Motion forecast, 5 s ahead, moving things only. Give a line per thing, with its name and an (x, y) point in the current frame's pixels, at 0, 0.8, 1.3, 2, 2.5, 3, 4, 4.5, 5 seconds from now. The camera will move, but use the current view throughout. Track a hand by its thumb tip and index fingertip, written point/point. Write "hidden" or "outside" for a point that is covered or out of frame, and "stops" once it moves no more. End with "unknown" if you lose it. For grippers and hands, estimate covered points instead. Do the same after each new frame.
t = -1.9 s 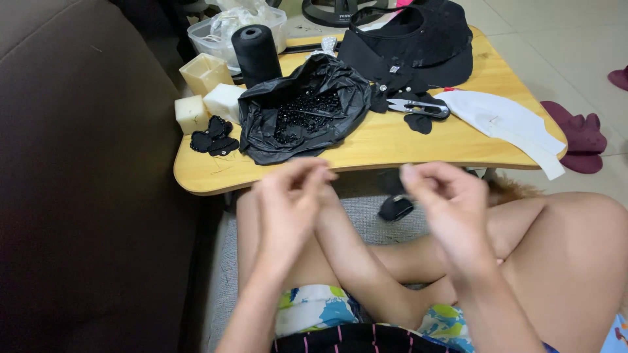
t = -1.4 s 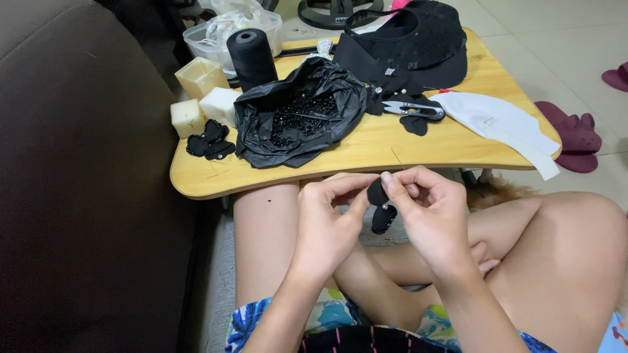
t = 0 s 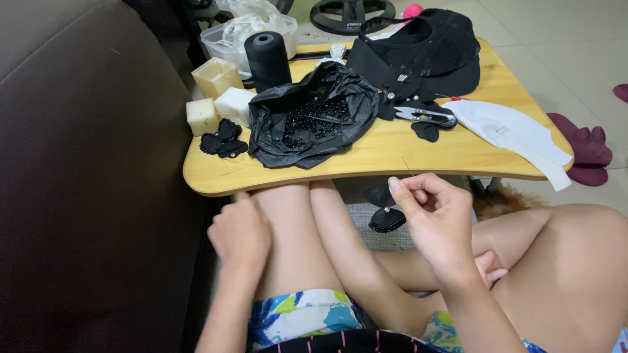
left hand: (252, 212)/(247, 212) (381, 196)/(385, 192) (376, 195)/(373, 191) (369, 185)/(371, 188) (375, 183)/(374, 190) (371, 186)/(371, 189) (385, 185)/(382, 190) (380, 192)/(377, 187) (377, 192)/(375, 191)

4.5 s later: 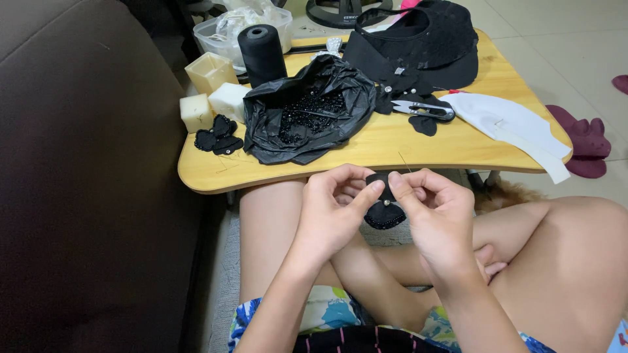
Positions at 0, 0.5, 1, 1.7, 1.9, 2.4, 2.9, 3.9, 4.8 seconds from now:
black fabric bow with beaded edge: (386, 203) (379, 204) (382, 201) (378, 203) (379, 202) (382, 200) (382, 185) (373, 188) (375, 197)
sewing needle with black thread: (404, 162) (401, 164) (408, 158) (404, 161) (405, 161) hidden hidden (406, 150) (386, 171)
left hand: (378, 187)/(375, 182) (375, 187)/(373, 186) (378, 186)/(375, 184) (374, 186)/(372, 188) (376, 186)/(374, 188) (378, 183)/(376, 183) (380, 159)/(376, 155) (373, 171)/(379, 171) (384, 183)/(386, 182)
right hand: (388, 177)/(389, 190) (382, 181)/(386, 193) (386, 175)/(390, 187) (383, 177)/(387, 191) (385, 178)/(388, 190) (387, 170)/(389, 178) (394, 156)/(397, 165) (408, 150)/(407, 140) (391, 162)/(388, 169)

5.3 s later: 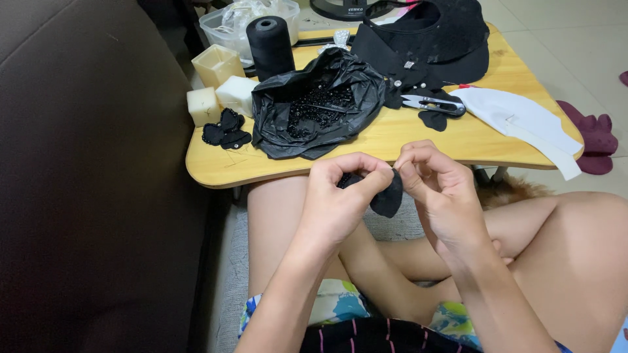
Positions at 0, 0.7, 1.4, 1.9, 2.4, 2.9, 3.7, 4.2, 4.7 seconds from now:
black fabric bow with beaded edge: (384, 193) (378, 190) (376, 196) (292, 178) (300, 154) (342, 112) (399, 114) stops
sewing needle with black thread: (392, 167) (380, 162) (377, 166) (497, 136) (451, 128) (396, 104) (342, 111) (342, 108) (332, 108)
left hand: (393, 175)/(395, 177) (384, 172)/(386, 175) (376, 181)/(376, 177) (301, 169)/(301, 167) (290, 150)/(290, 151) (340, 129)/(334, 116) (314, 145)/(308, 146) (324, 128)/(324, 122) (326, 110)/(317, 103)
right hand: (396, 162)/(396, 169) (382, 164)/(380, 158) (389, 175)/(386, 164) (510, 140)/(502, 135) (460, 129)/(455, 126) (408, 97)/(402, 101) (349, 108)/(346, 109) (349, 107)/(346, 106) (342, 114)/(334, 108)

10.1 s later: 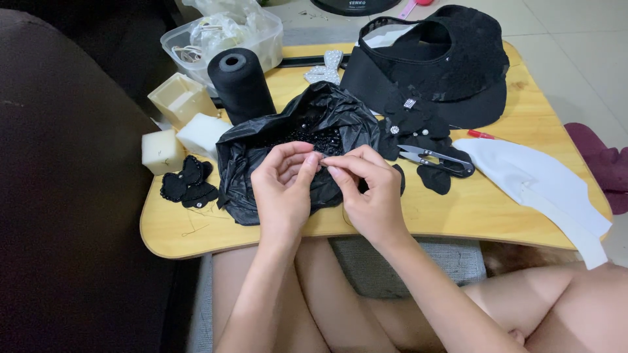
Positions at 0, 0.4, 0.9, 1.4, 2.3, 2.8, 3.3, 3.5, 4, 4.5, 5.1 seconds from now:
sewing needle with black thread: (320, 160) (320, 161) (318, 164) (317, 165) (331, 158) (325, 160) (322, 164) (320, 164) (331, 161) (335, 155) (331, 155)
left hand: (316, 157)/(310, 146) (313, 155)/(304, 142) (306, 162)/(296, 147) (308, 162)/(301, 150) (323, 174)/(315, 177) (313, 160)/(305, 157) (315, 162)/(293, 149) (316, 163)/(292, 148) (320, 159)/(300, 139) (327, 150)/(319, 152) (308, 159)/(303, 157)
right hand: (332, 165)/(323, 161) (332, 165)/(322, 162) (330, 167)/(321, 164) (327, 170)/(321, 167) (339, 161)/(334, 159) (332, 165)/(329, 162) (331, 168)/(325, 166) (330, 169)/(323, 167) (339, 164)/(331, 150) (341, 160)/(336, 158) (341, 160)/(336, 158)

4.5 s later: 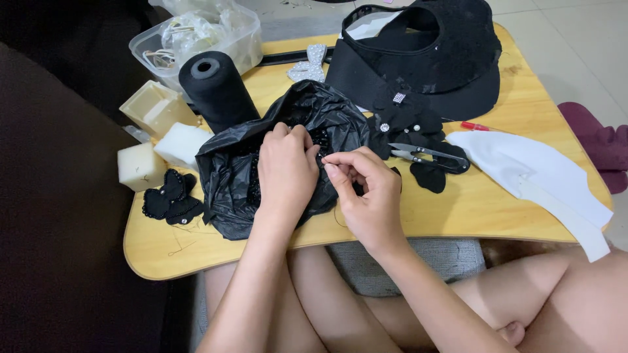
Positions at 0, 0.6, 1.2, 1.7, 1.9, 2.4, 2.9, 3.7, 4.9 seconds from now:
sewing needle with black thread: (320, 159) (317, 160) (317, 159) (314, 162) (314, 163) (309, 166) (310, 164) (310, 164) (316, 157)
left hand: (314, 150)/(306, 153) (294, 163)/(288, 161) (314, 148)/(305, 148) (276, 156)/(261, 149) (273, 152)/(263, 146) (287, 154)/(281, 149) (304, 160)/(286, 146) (308, 164)/(287, 142) (300, 181)/(296, 183)

